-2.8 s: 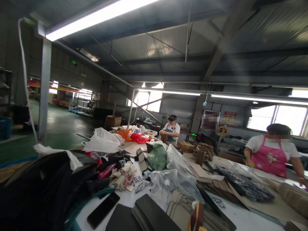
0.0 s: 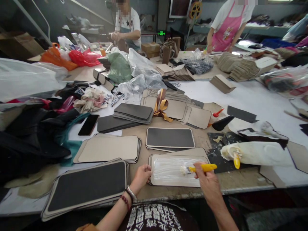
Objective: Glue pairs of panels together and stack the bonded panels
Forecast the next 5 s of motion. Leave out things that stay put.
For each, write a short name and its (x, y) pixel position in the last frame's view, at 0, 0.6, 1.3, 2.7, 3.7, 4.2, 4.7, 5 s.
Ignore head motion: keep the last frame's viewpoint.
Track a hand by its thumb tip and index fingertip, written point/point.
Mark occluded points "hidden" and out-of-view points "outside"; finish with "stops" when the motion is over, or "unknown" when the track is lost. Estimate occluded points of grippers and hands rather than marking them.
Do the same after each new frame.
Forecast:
yellow-handled glue brush: (200, 168) (219, 175) (217, 186) hidden hidden hidden (143, 117) (139, 148)
beige rounded panel: (177, 171) (181, 169) (178, 167) (173, 164) stops
dark grey panel: (135, 110) (135, 110) (135, 110) (135, 110) hidden hidden (123, 105) (116, 121)
left hand: (154, 173)/(152, 171) (154, 172)/(152, 171) (153, 171)/(152, 170) (127, 154)/(127, 160) unknown
right hand: (198, 164)/(195, 166) (213, 170)/(212, 172) (213, 183)/(212, 183) unknown

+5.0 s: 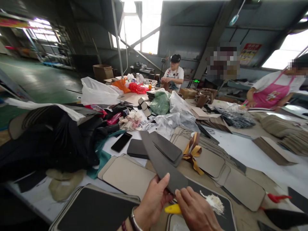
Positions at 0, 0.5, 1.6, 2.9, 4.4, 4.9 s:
yellow-handled glue brush: (177, 209) outside (168, 176) outside outside outside
dark grey panel: (163, 164) (178, 199) (136, 165) outside outside outside
left hand: (171, 176)/(171, 172) (194, 217)/(188, 204) (146, 169)/(152, 169) outside outside outside
right hand: (181, 198)/(174, 195) (211, 230)/outside (165, 175)/(164, 183) outside outside outside

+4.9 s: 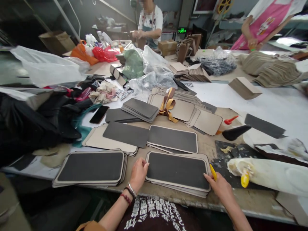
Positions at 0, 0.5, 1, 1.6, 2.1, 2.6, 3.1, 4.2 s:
yellow-handled glue brush: (214, 173) (210, 172) (207, 172) (208, 171) (208, 171) (209, 170) (212, 170) (126, 157)
beige rounded panel: (177, 171) (172, 169) (170, 169) (170, 169) (171, 168) (171, 168) (172, 169) (80, 169)
dark grey panel: (177, 171) (171, 169) (170, 169) (171, 169) (171, 168) (171, 168) (173, 169) (86, 169)
left hand: (147, 164)/(147, 165) (145, 161)/(143, 164) (146, 162)/(143, 164) (146, 162)/(143, 164) (147, 162)/(143, 164) (147, 161)/(144, 162) (141, 161)/(141, 162) (45, 170)/(48, 172)
right hand: (206, 174)/(210, 180) (202, 172)/(206, 177) (202, 174)/(205, 177) (201, 173)/(205, 177) (201, 174)/(205, 177) (202, 173)/(205, 176) (202, 172)/(208, 178) (119, 163)/(126, 164)

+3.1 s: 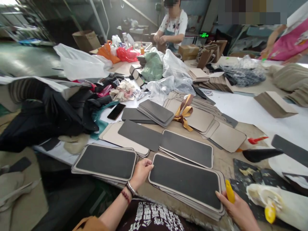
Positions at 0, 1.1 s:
yellow-handled glue brush: (230, 192) (140, 159)
beige rounded panel: (185, 182) (98, 162)
dark grey panel: (185, 182) (103, 163)
left hand: (154, 166)/(153, 166) (70, 157)/(72, 159)
right hand: (218, 193)/(225, 201) (132, 163)/(138, 166)

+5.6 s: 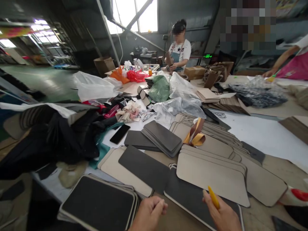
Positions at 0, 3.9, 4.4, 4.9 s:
yellow-handled glue brush: (214, 199) outside outside outside
dark grey panel: (144, 168) outside outside outside
left hand: (164, 199)/(168, 211) outside outside outside
right hand: (205, 195)/(205, 202) outside outside outside

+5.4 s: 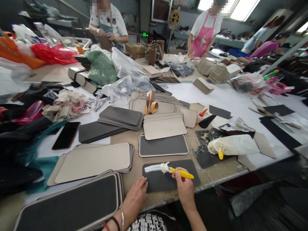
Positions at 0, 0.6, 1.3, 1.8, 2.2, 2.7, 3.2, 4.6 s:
yellow-handled glue brush: (178, 171) (209, 174) (183, 178) (157, 182) (159, 190) (169, 192) (206, 187) (206, 170)
left hand: (141, 193)/(149, 184) (143, 193)/(148, 184) (142, 187)/(148, 183) (136, 200)/(145, 188) (134, 194)/(145, 188) (135, 194)/(145, 188) (133, 194)/(143, 188) (132, 199)/(142, 188)
right hand: (177, 170)/(176, 169) (207, 171)/(205, 171) (181, 177)/(180, 174) (156, 182)/(154, 182) (157, 189)/(157, 188) (167, 191)/(166, 189) (205, 185)/(203, 185) (208, 171)/(202, 168)

